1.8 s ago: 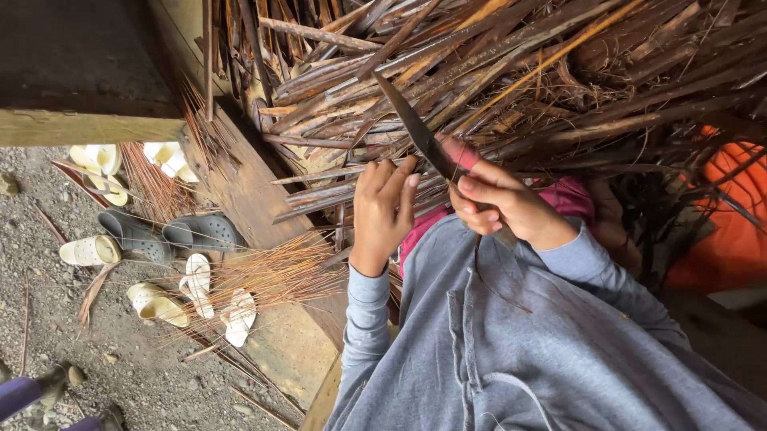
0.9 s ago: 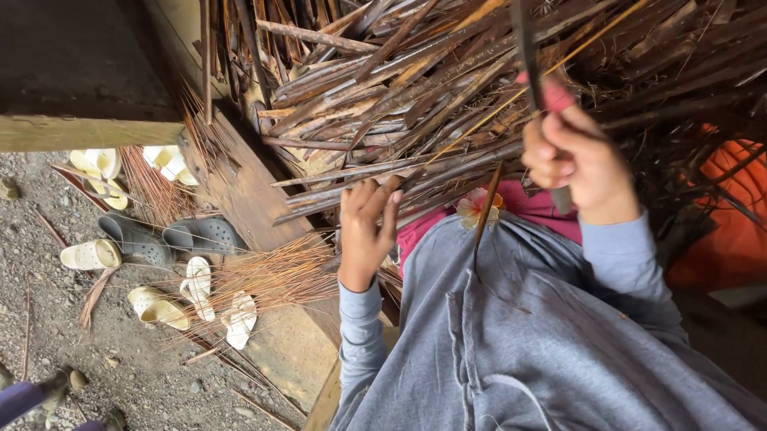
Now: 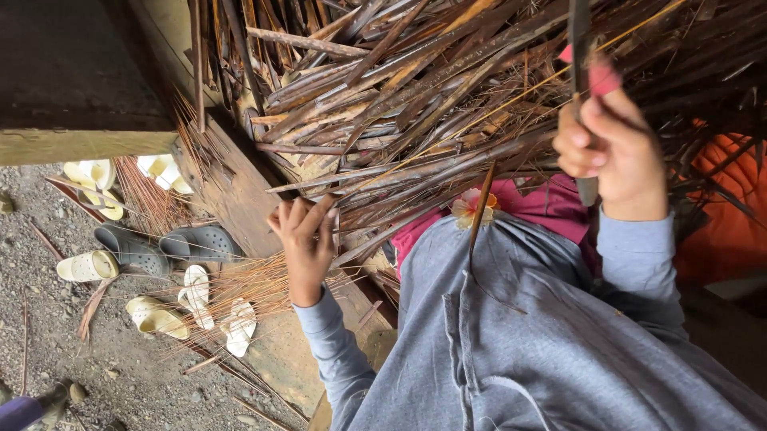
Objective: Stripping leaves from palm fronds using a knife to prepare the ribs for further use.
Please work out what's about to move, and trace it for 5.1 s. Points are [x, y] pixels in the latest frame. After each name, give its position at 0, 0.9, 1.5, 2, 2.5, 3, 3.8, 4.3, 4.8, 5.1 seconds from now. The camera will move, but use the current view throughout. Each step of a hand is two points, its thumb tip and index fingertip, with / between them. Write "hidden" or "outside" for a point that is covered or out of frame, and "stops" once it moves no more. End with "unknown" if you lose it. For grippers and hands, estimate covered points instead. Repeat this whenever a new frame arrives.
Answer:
knife: [580, 74] [464, 140] [461, 150] [483, 130] [564, 81] [471, 141] [744, 136] [453, 141] outside [494, 137]
dried palm leaflet rib: [509, 102] [499, 105] [486, 115] [486, 116] [488, 113] [499, 127] [516, 153] [513, 113] [363, 203] [388, 189]
left hand: [335, 212]/[333, 197] [394, 196]/[393, 210] [391, 200]/[394, 213] [380, 210]/[385, 218] [342, 226]/[348, 236] [405, 190]/[397, 208] [262, 224]/[272, 222] [396, 184]/[403, 186] [211, 238]/[216, 224] [195, 213]/[207, 229]
right hand: [585, 113]/[574, 53] [484, 172]/[472, 130] [485, 179]/[468, 135] [506, 158]/[487, 115] [575, 113]/[562, 45] [490, 177]/[476, 132] outside/[765, 68] [473, 172]/[463, 131] [766, 56]/outside [517, 178]/[485, 130]

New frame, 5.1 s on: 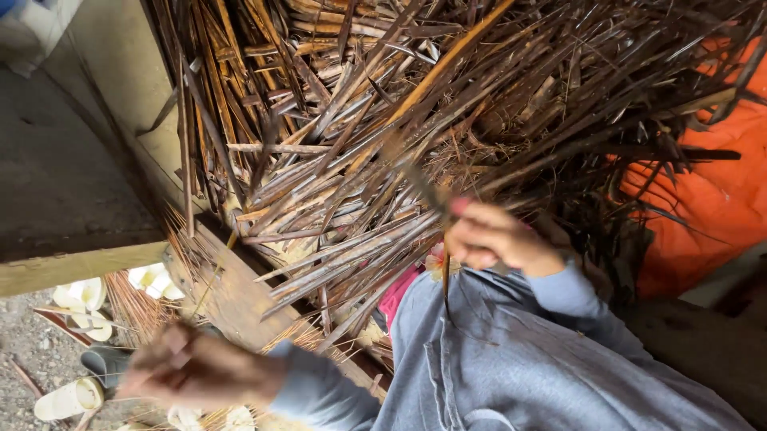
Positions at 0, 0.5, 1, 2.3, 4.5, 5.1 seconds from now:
knife: [436, 201] [436, 202] [411, 225] [421, 211] [548, 163] [534, 119]
dried palm leaflet rib: [364, 261] [400, 228] [455, 186] [444, 177] [157, 360] hidden
left hand: [187, 309]/[199, 321] [354, 260]/[352, 245] [404, 237]/[409, 247] [408, 240]/[416, 233] [245, 325]/[250, 320] [283, 170]/[276, 169]
right hand: [462, 230]/[429, 197] [447, 220]/[428, 197] [428, 239]/[406, 216] [441, 234]/[420, 213] [544, 115]/[544, 119] [533, 130]/[530, 124]

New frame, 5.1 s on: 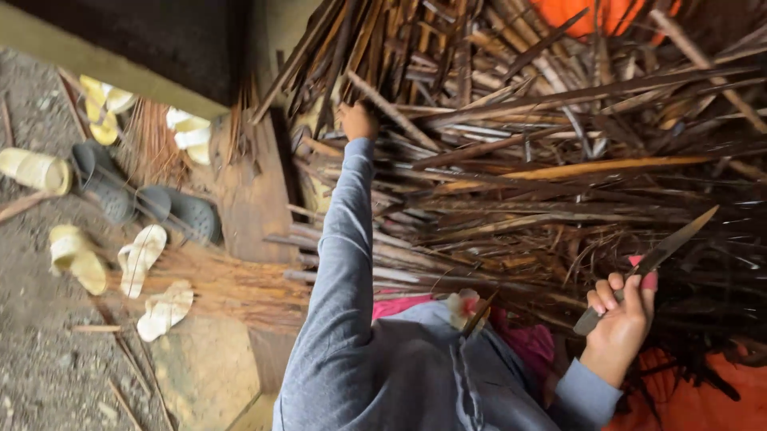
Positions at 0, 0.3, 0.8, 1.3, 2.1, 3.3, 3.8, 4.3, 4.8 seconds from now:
knife: [645, 266] [627, 257] [597, 263] [576, 259] [483, 296] [527, 234] [594, 254] [742, 292] outside
dried golden palm leaflet with rib: hidden hidden [382, 44] [322, 128] [589, 223] [591, 224] [581, 248] [546, 254] [557, 285]
left hand: [368, 113]/[362, 106] [371, 110]/[350, 86] [372, 66]/[383, 62] [320, 216]/[357, 192] [473, 278]/[460, 293] [414, 290]/[432, 279] [300, 237]/[310, 232] [263, 197]/[270, 192] [295, 194]/[304, 187]
right hand: [635, 274]/[637, 266] [616, 267]/[621, 256] [588, 273]/[596, 264] [566, 285]/[581, 252] [495, 326]/[480, 276] [526, 270]/[520, 252] [582, 278]/[580, 275] [729, 308]/[746, 297] outside

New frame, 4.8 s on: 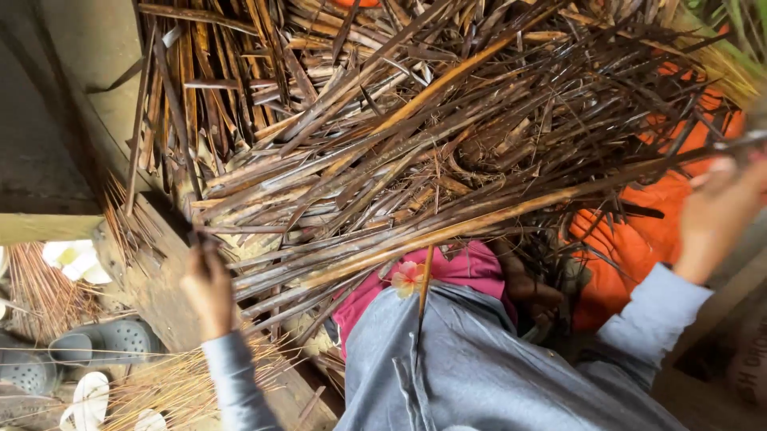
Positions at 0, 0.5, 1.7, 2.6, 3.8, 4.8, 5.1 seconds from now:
knife: [743, 141] [418, 189] [399, 202] [397, 206] [412, 202] [491, 152] [471, 170]
dried golden palm leaflet with rib: [467, 198] [433, 91] [446, 148] [463, 143] [469, 155] [457, 164] [464, 165]
left hand: [209, 250]/[217, 240] [379, 214]/[384, 216] [362, 250]/[362, 263] [347, 255]/[356, 238] [342, 267]/[348, 253] [296, 282]/[302, 276] [316, 270]/[316, 260]
right hand: [716, 186]/[719, 161] [439, 212]/[445, 170] [422, 239]/[412, 207] [424, 231]/[405, 199] [441, 233]/[418, 192] [501, 181]/[488, 138] [483, 198]/[476, 155]

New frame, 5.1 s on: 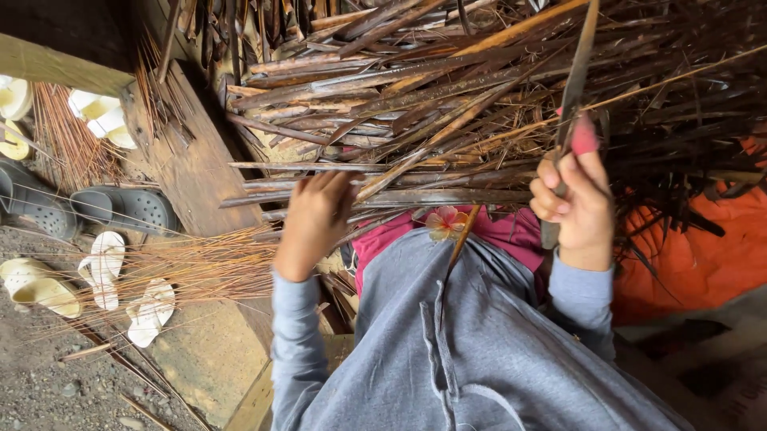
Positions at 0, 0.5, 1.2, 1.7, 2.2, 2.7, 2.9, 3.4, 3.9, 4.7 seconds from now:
knife: [566, 126] [458, 171] [554, 123] [501, 144] [521, 136] [542, 134] [511, 144] [444, 184] [535, 134] [702, 109]
dried golden palm leaflet with rib: [563, 117] [574, 104] [566, 107] [546, 120] [558, 119] [578, 111] [576, 118] [564, 113] [562, 114] [556, 151]
left hand: [358, 192]/[360, 182] [415, 185]/[414, 196] [373, 187]/[374, 194] [370, 191]/[375, 193] [387, 193]/[388, 181] [412, 186]/[414, 190] [421, 180]/[425, 185] [433, 182]/[430, 202] [397, 196]/[401, 204] [262, 205]/[275, 201]
right hand: [570, 162]/[576, 109] [476, 203]/[468, 158] [551, 169]/[564, 118] [517, 179]/[507, 131] [530, 180]/[531, 130] [541, 174]/[546, 122] [523, 190]/[525, 134] [468, 213]/[452, 171] [544, 168]/[538, 113] [702, 139]/[726, 74]

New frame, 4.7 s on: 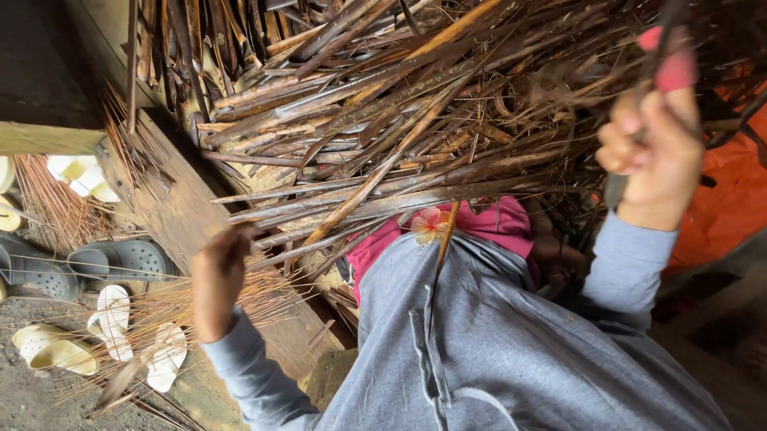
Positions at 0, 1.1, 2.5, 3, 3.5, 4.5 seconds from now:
knife: [651, 72] [447, 145] [409, 177] [566, 116] [364, 172] outside
dried golden palm leaflet with rib: [515, 138] hidden [447, 116] [447, 140] [395, 113] outside
left hand: [242, 238]/[255, 232] [279, 208]/[293, 188] [393, 191]/[407, 188] [313, 211]/[325, 210] [335, 195]/[349, 204] [416, 44]/[419, 61]
right hand: [655, 102]/[668, 32] [458, 164]/[443, 132] [431, 195]/[416, 182] [561, 69]/[557, 61] [382, 194]/[366, 152] [503, 11]/outside

